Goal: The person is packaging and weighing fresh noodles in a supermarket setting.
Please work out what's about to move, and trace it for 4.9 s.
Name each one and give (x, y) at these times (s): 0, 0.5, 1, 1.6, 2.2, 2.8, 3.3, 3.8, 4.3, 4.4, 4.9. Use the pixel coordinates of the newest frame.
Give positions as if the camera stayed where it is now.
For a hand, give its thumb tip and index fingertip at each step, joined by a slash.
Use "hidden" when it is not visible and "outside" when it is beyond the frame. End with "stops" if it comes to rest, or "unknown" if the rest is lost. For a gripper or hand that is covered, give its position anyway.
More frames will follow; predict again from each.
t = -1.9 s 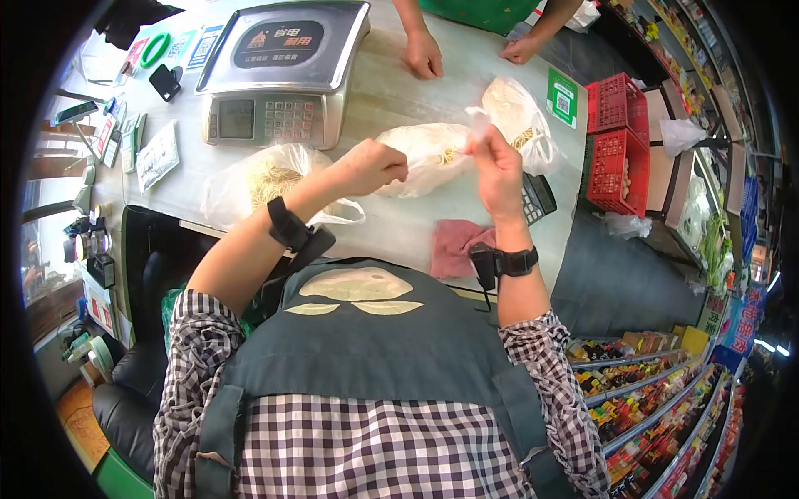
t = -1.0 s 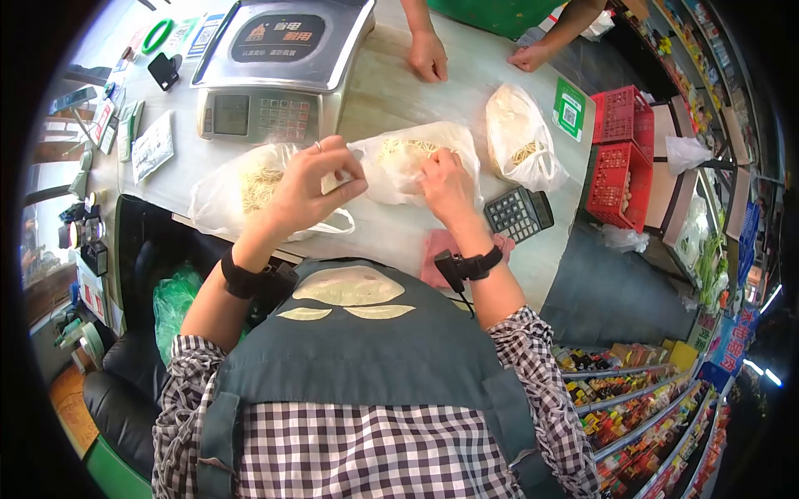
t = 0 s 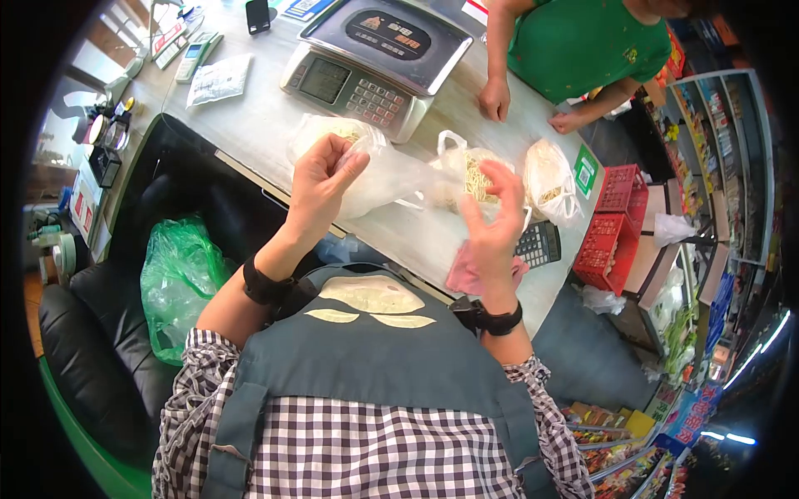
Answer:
white bag of thin noodles: (340, 140) (340, 140) (340, 140) (340, 140) (340, 140) (340, 140) (340, 140) (340, 140) (342, 154) (344, 160) (348, 156)
left hand: (363, 154)/(352, 162) (303, 195)/(306, 199) (258, 162)/(261, 172) (372, 238)/(374, 239) (451, 257)/(463, 258) (386, 243)/(398, 232) (412, 237)/(410, 231) (329, 211)/(332, 200) (368, 202)/(369, 178) (382, 217)/(386, 178) (392, 198)/(396, 175)
right hand: (465, 196)/(490, 167) (377, 201)/(373, 195) (271, 243)/(255, 224) (411, 197)/(382, 154) (443, 202)/(469, 168) (539, 173)/(548, 155) (496, 175)/(430, 107) (490, 177)/(460, 153) (482, 221)/(503, 216) (508, 218)/(535, 210) (529, 177)/(525, 180)

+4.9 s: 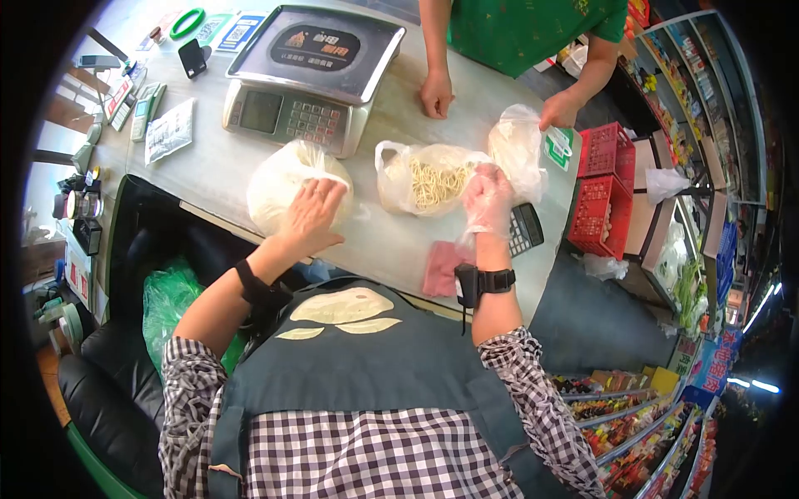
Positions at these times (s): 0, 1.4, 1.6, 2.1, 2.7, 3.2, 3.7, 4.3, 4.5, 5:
white bag of thin noodles: (295, 182) (398, 174) stops
white bag of noodles: (431, 180) (437, 80) stops
clear plastic bag: hidden hidden hidden hidden hidden (281, 267) (252, 216) (443, 151) (461, 150) (468, 166)
left hand: (341, 217)/(339, 194) (252, 244)/(255, 239) (281, 274)/(283, 274) (318, 233)/(316, 221) (315, 242)/(313, 237) (275, 271)/(272, 279) (195, 215)/(210, 219) (340, 117)/(407, 124) (347, 106)/(411, 123) (399, 153)/(394, 147)
right hand: (482, 164)/(479, 168) (428, 247)/(426, 256) (419, 258)/(421, 269) (423, 254)/(424, 266) (421, 254)/(424, 268) (425, 249)/(428, 264) (401, 245)/(394, 245) (494, 177)/(489, 172) (523, 176)/(518, 173) (531, 178)/(521, 179)

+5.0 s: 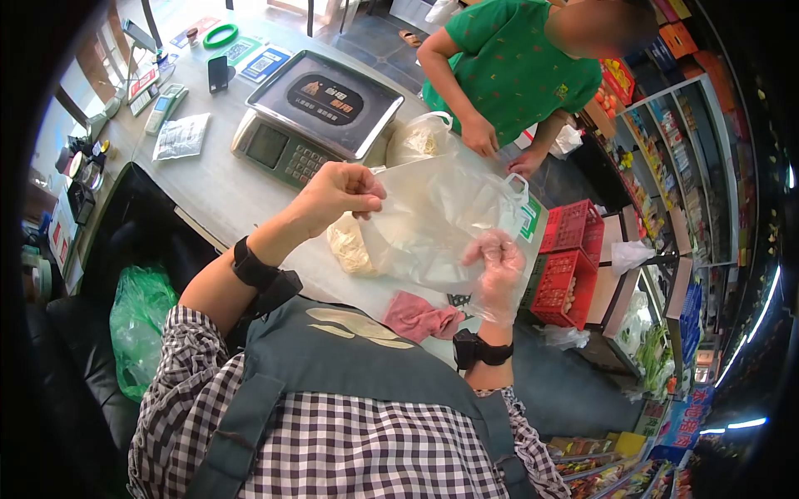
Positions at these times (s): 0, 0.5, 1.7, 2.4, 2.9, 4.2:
clear plastic bag: (434, 222) (390, 230) (368, 259) (366, 260) (378, 249) (342, 183)
left hand: (381, 204)/(378, 198) (360, 222)/(360, 220) (392, 245)/(389, 240) (382, 240)/(371, 238) (394, 246)/(387, 232) (310, 240)/(333, 226)
right hand: (487, 237)/(478, 237) (525, 240)/(505, 227) (394, 249)/(387, 253) (409, 256)/(408, 253) (391, 247)/(392, 254) (417, 244)/(427, 224)

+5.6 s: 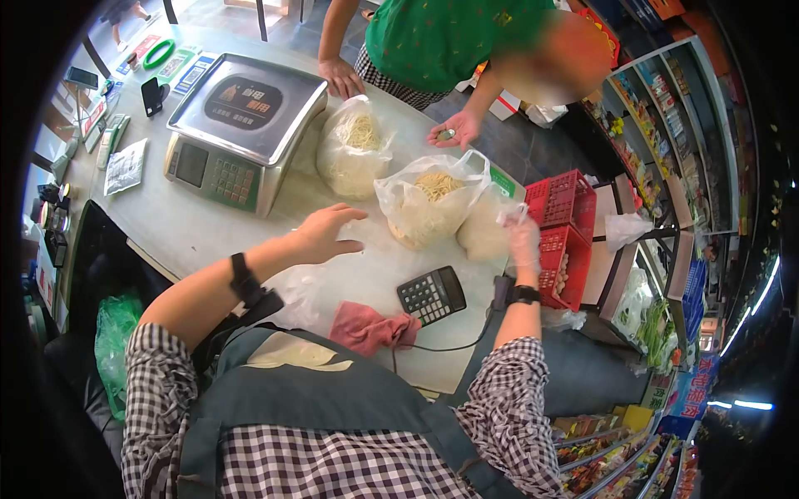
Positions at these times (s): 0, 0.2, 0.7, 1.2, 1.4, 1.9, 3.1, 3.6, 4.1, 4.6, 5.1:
white bag of thick noodles: (428, 202) (437, 194) (431, 193) (324, 254) (296, 272) (281, 271) (276, 279) (259, 273) (255, 277) (238, 272) (246, 260)
handful of thick yellow noodles: hidden hidden hidden hidden hidden hidden (301, 265) (273, 260) (273, 265) (307, 236) (281, 240)
left hand: (349, 248)/(355, 214) (408, 221)/(401, 198) (405, 224)/(405, 232) (268, 267)/(283, 221) (255, 281)/(268, 233) (244, 284)/(255, 239) (234, 288)/(242, 247) (230, 293)/(236, 245) (227, 293)/(233, 242) (206, 287)/(216, 236) (214, 283)/(220, 233)
right hand: (513, 213)/(511, 215) (511, 213)/(517, 212) (419, 210)/(420, 204) (324, 279)/(325, 231) (331, 287)/(328, 240) (311, 273)/(302, 248) (308, 268)/(305, 246) (292, 269)/(291, 254) (288, 273)/(289, 255) (324, 223)/(328, 205) (298, 245)/(297, 217)

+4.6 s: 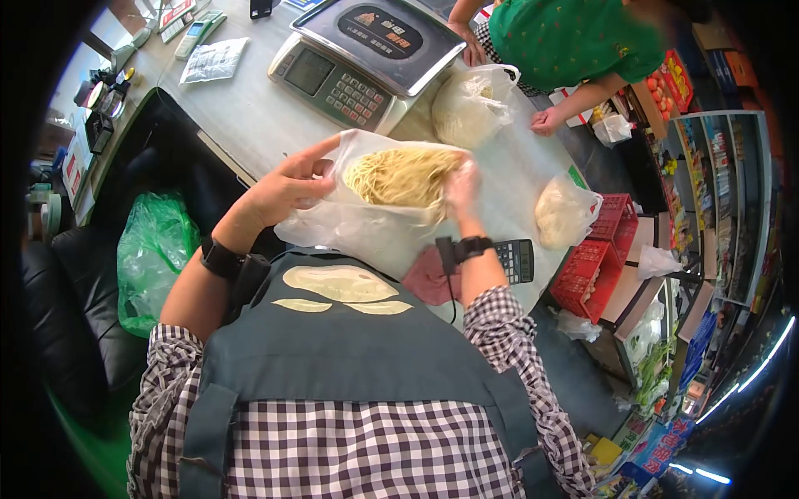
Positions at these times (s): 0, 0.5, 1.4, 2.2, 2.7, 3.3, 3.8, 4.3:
clear plastic bag: (343, 232) (343, 232) (343, 232) (310, 69) (440, 59) (401, 118) (401, 157) (391, 154)
handful of thick yellow noodles: (412, 176) (393, 172) (456, 142) (468, 144) (453, 108) (400, 107) (397, 159) (385, 155)
left hand: (339, 188)/(357, 141) (349, 186)/(360, 140) (336, 183)/(346, 129) (357, 10)/(344, 4) (409, 140)/(418, 129) (337, 178)/(346, 190) (358, 146)/(370, 153) (356, 148)/(376, 135)
right hand: (434, 169)/(440, 153) (409, 180)/(416, 154) (531, 107)/(500, 90) (538, 123)/(529, 97) (499, 102)/(490, 75) (438, 91)/(429, 74) (394, 167)/(409, 153) (384, 142)/(375, 127)

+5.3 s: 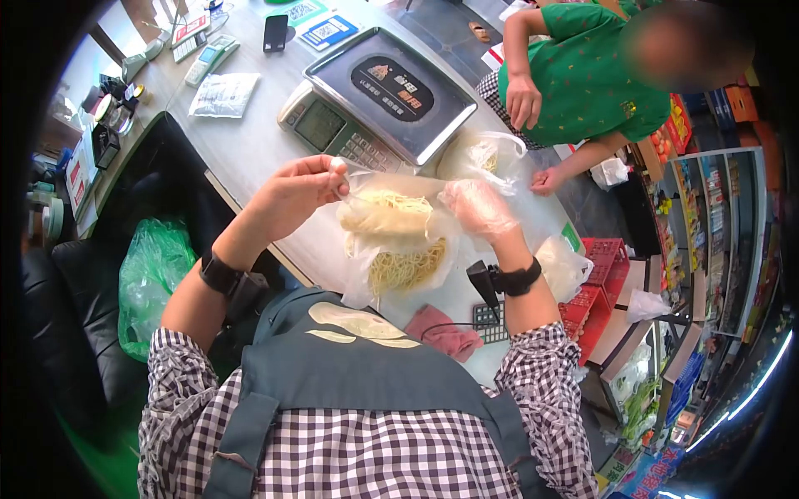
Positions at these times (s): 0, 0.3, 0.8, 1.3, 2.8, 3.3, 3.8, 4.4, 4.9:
white bag of thick noodles: (402, 262) (402, 262) (402, 262) (402, 262) (402, 262) (404, 247) (395, 241) (411, 247) (401, 246)
clear plastic bag: (393, 210) (397, 170) (402, 81) (389, 82) (402, 87) stops
handful of thick yellow noodles: (388, 215) (392, 178) (399, 93) (387, 88) (397, 92) stops
left hand: (328, 172)/(338, 169) (314, 131)/(335, 120) (349, 22)/(362, 23) (363, 31)/(376, 29) (351, 194)/(366, 158) (376, 286)/(374, 277) (339, 226)/(358, 200) (348, 221)/(365, 191) (360, 245)/(380, 211)
right hand: (448, 196)/(452, 196) (459, 189)/(449, 167) (449, 114)/(452, 84) (406, 119)/(405, 110) (419, 277)/(418, 268) (392, 265)/(403, 238) (428, 231)/(430, 224) (419, 259)/(434, 251) (417, 246)/(420, 242)

